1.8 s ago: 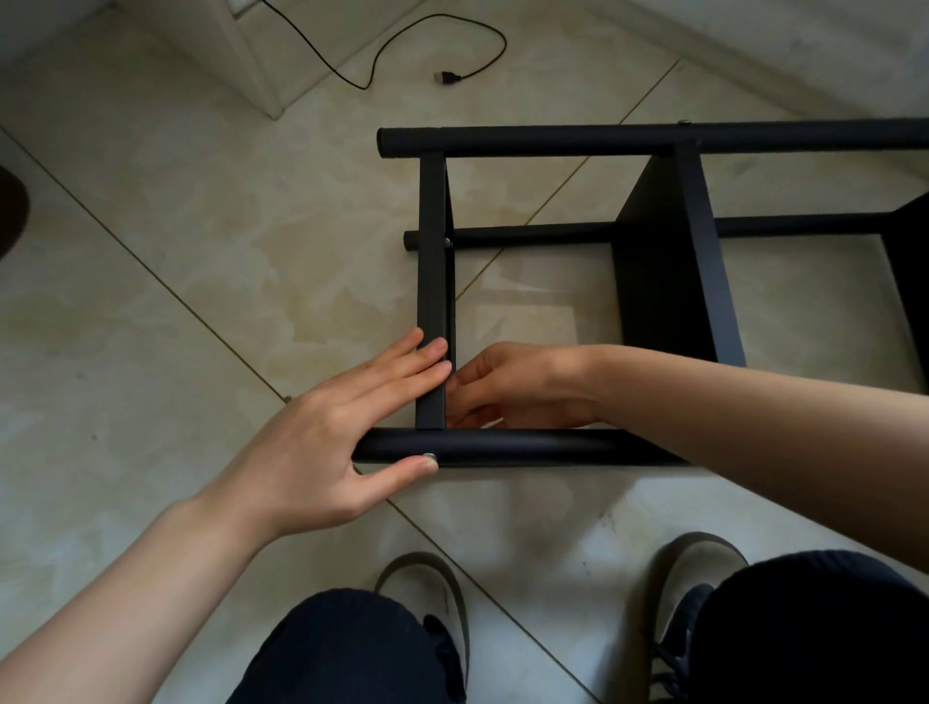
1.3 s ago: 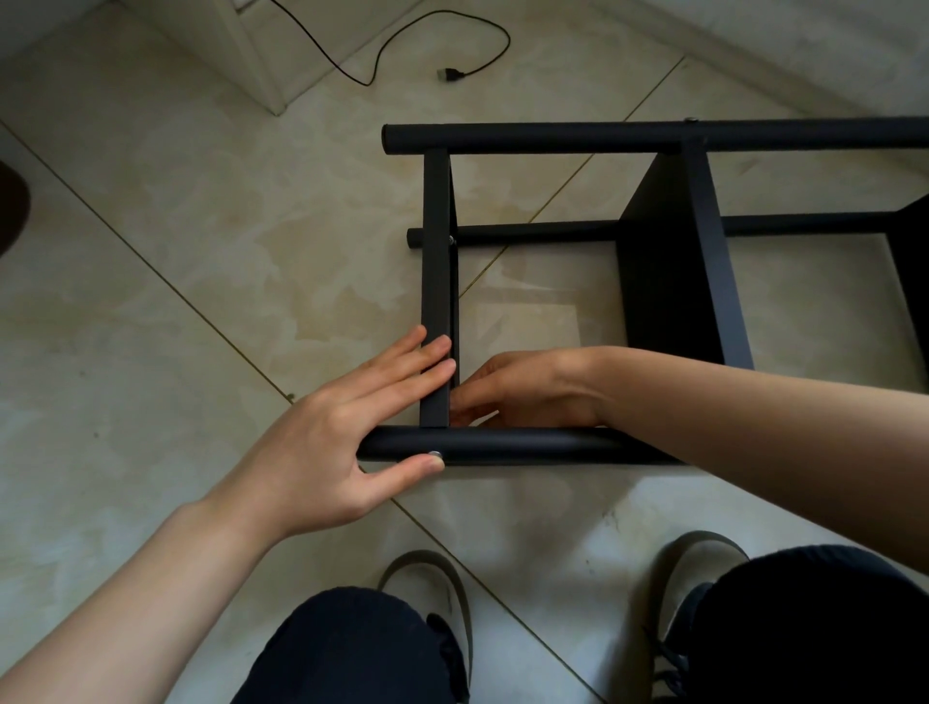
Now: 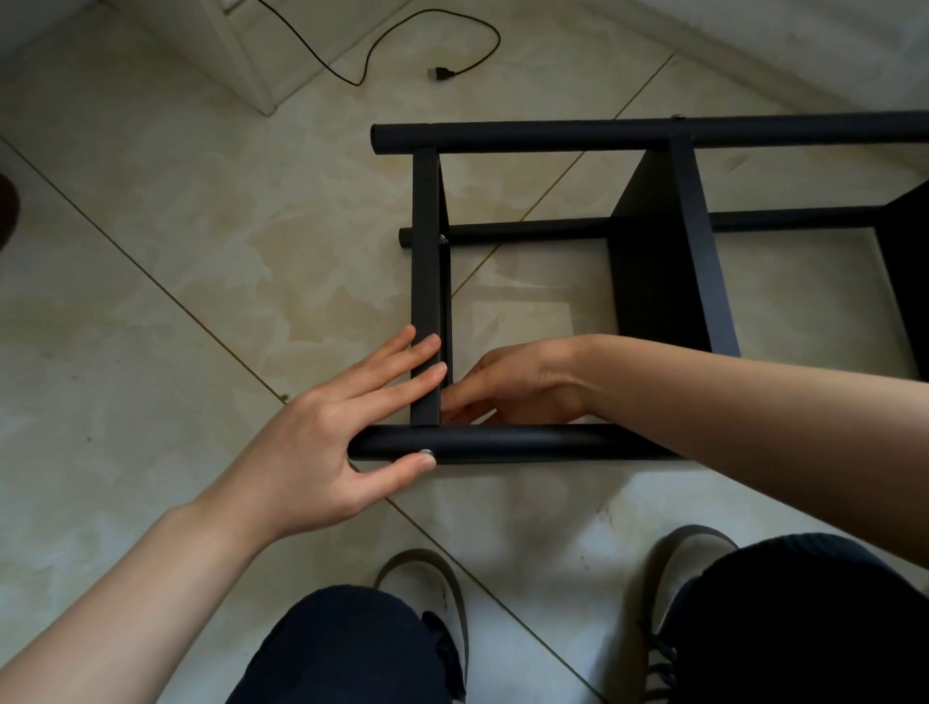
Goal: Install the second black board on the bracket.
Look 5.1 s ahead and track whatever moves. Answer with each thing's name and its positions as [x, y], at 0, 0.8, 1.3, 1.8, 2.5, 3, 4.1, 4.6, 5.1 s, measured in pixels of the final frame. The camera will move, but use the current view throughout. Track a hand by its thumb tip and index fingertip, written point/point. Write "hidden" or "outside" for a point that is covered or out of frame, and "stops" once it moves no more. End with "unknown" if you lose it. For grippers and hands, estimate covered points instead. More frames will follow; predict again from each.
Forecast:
left hand: [434, 456]/[443, 362] [435, 455]/[444, 361] [435, 455]/[442, 364] [436, 454]/[443, 362] [436, 454]/[443, 362] [436, 454]/[443, 362] [436, 454]/[442, 361] [439, 453]/[446, 364] [427, 432]/[404, 384]
right hand: [426, 409]/[428, 429] [427, 415]/[424, 431] [429, 413]/[424, 428] [432, 414]/[427, 429] [428, 415]/[431, 437] [435, 417]/[424, 430] [437, 416]/[426, 429] [435, 417]/[426, 430] [494, 443]/[468, 428]

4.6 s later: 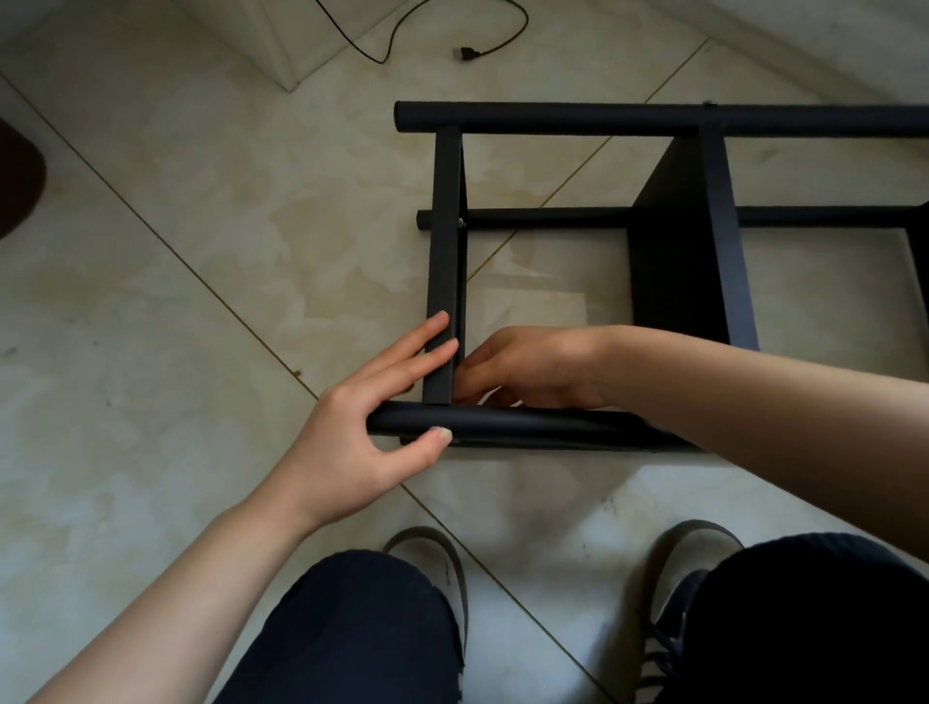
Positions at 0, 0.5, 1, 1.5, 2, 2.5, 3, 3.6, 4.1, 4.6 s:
black three-tier shelf rack: [690, 270] [698, 275] [711, 278] [730, 276] outside hidden hidden hidden hidden hidden
left hand: [449, 432]/[460, 344] [438, 411]/[416, 363] [435, 392]/[438, 373] [442, 385]/[447, 385] [464, 97]/[433, 212] unknown
right hand: [446, 398]/[437, 409] [505, 425]/[479, 408] [537, 427]/[487, 394] [546, 421]/[501, 391] [640, 285]/[548, 231] unknown

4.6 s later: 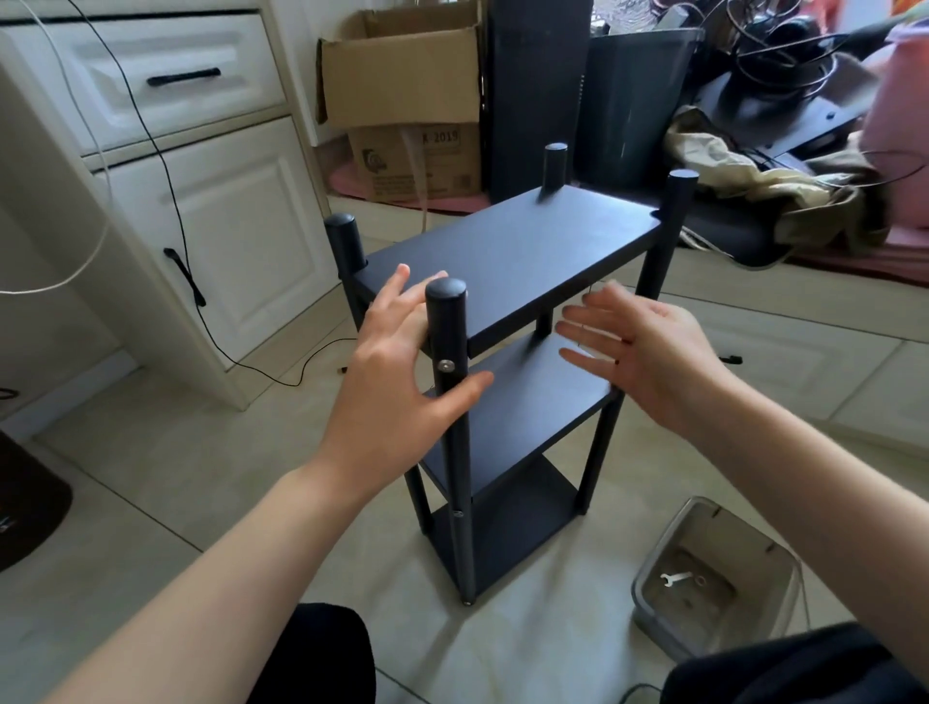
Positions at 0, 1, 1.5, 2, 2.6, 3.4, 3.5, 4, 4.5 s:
black three-tier shelf rack: [508, 406] [573, 422] [572, 412] [578, 405] [602, 409] [618, 411] [619, 412] [628, 419] [625, 417]
left hand: [479, 375]/[451, 294] [473, 367]/[465, 231] [458, 314]/[411, 191] [461, 309]/[435, 212] [575, 328]/[581, 253] [798, 349]/[760, 283] [806, 358]/[758, 285] [811, 352]/[762, 291] [797, 368]/[745, 290]
right hand: [599, 286]/[578, 307] [673, 284]/[662, 292] [680, 287]/[649, 295] [768, 305]/[747, 355] [750, 350]/[730, 339] [770, 379]/[755, 346] [768, 376]/[757, 342] [779, 418]/[771, 380] [733, 526]/[725, 519]

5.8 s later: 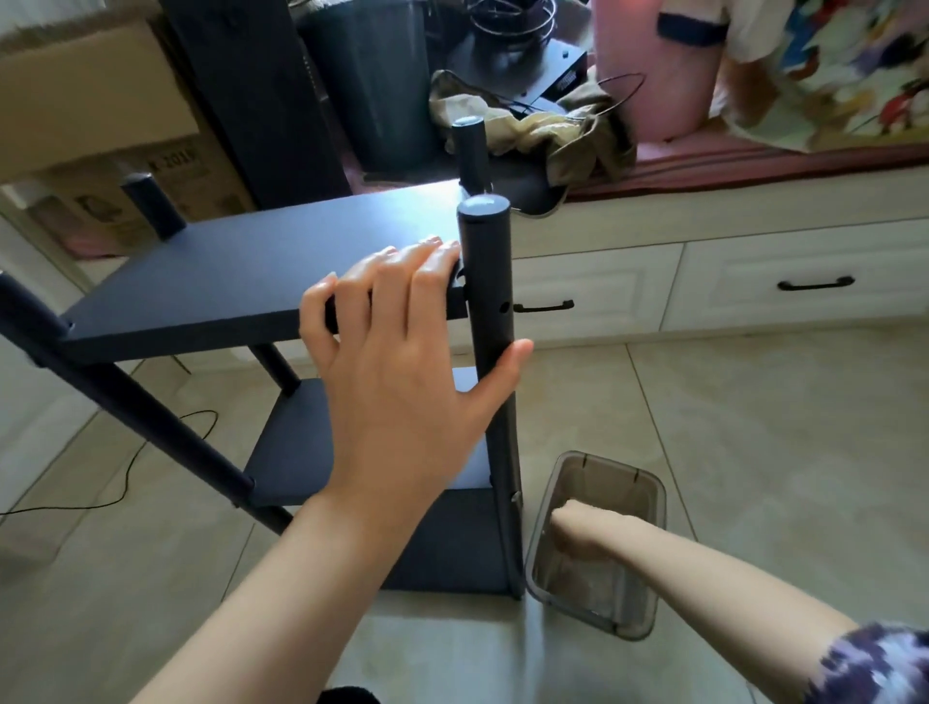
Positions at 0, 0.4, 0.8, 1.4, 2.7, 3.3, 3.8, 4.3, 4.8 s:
black three-tier shelf rack: [374, 435] [374, 458] [349, 468] [352, 455] stops
long silver bolt: hidden hidden [520, 391] [543, 330] [527, 321] [517, 315] [514, 315] stops
left hand: [519, 331]/[438, 258] [443, 333]/[420, 252] [466, 331]/[471, 362] [443, 295]/[475, 295] [441, 284]/[468, 294] stops
right hand: [571, 540]/[565, 543] [558, 535]/[551, 527] [540, 425]/[543, 402] [558, 370]/[565, 337] [533, 348]/[531, 324] [512, 330]/[510, 310] [509, 322]/[527, 310] [491, 316]/[513, 307] [496, 319]/[517, 311]

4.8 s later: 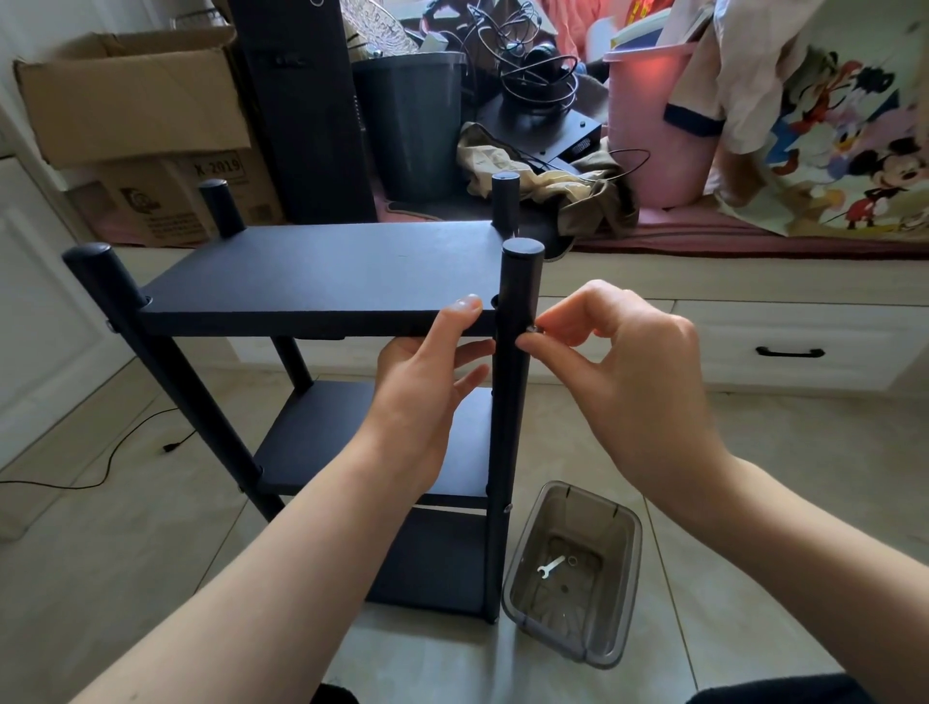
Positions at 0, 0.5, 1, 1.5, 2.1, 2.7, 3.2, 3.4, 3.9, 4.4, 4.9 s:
black three-tier shelf rack: [380, 440] [379, 439] [379, 440] [380, 440] [376, 441] [380, 440] [382, 438] [381, 439] [385, 439] [408, 424] [429, 422]
left hand: [469, 302]/[489, 316] [470, 302]/[490, 314] [472, 303]/[494, 321] [473, 304]/[501, 322] [482, 302]/[454, 291] [535, 325]/[485, 283] [534, 318]/[489, 274] [536, 320]/[490, 274] [534, 318]/[490, 276] [536, 314]/[494, 286] [539, 313]/[500, 288]
right hand: [519, 338]/[538, 334] [513, 335]/[537, 341] [523, 330]/[529, 337] [526, 336]/[529, 301] [522, 332]/[508, 281] [544, 298]/[498, 302] [507, 278]/[484, 304] [524, 284]/[490, 313] [545, 474]/[540, 488] [557, 585]/[560, 573] [561, 636]/[564, 607]

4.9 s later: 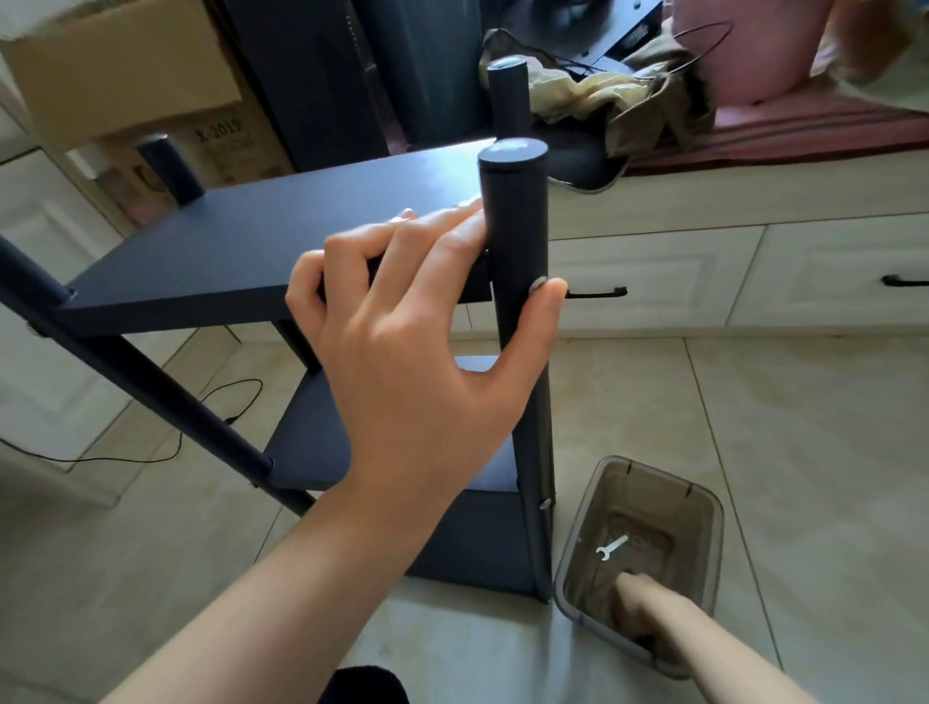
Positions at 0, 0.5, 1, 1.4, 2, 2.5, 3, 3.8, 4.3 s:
black three-tier shelf rack: [399, 428] [406, 432] [398, 430] [370, 447] [336, 437] [179, 438] [85, 527] [234, 543] [236, 547]
long silver bolt: [539, 284] [539, 283] [547, 281] [553, 280] hidden hidden hidden [97, 646] [110, 656]
small silver nut: [639, 540] [639, 540] [661, 529] hidden hidden hidden hidden hidden hidden
translucent gray plastic bin: [640, 563] [658, 551] [681, 549] [671, 542] [671, 542] [671, 542] [671, 542] hidden hidden
left hand: [545, 263]/[493, 231] [545, 261]/[494, 238] [549, 259]/[498, 243] [564, 263]/[504, 227] [457, 215]/[411, 201] [54, 151]/[57, 175] outside [88, 657]/[97, 632] [105, 663]/[105, 628]
right hand: [620, 621]/[624, 587] [658, 597]/[646, 589] [670, 545]/[661, 537] [600, 395]/[587, 402] [513, 353]/[497, 363] [323, 292]/[316, 306] [165, 330]/[152, 346] [239, 497]/[245, 497] [236, 493]/[232, 508]

